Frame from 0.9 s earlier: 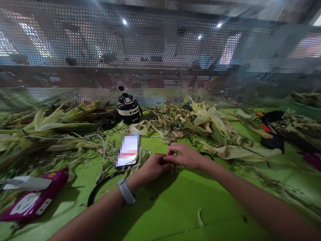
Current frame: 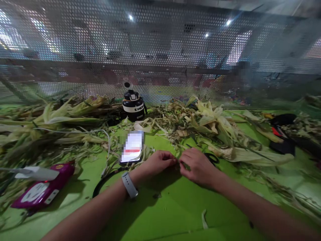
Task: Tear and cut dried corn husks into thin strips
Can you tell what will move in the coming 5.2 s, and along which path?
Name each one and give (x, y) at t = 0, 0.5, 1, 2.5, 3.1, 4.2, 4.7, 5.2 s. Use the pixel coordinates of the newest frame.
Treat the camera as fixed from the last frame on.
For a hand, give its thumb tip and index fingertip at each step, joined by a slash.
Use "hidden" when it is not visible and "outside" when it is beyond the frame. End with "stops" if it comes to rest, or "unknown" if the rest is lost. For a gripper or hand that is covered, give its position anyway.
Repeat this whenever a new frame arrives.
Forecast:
left hand: (177, 162)/(177, 166) (177, 165)/(178, 164) (179, 168)/(177, 163) unknown
right hand: (180, 163)/(181, 166) (182, 166)/(182, 168) (185, 167)/(181, 162) (178, 159)/(178, 161) (181, 162)/(179, 162) (179, 163)/(176, 161) (179, 161)/(179, 162) (182, 163)/(179, 162)

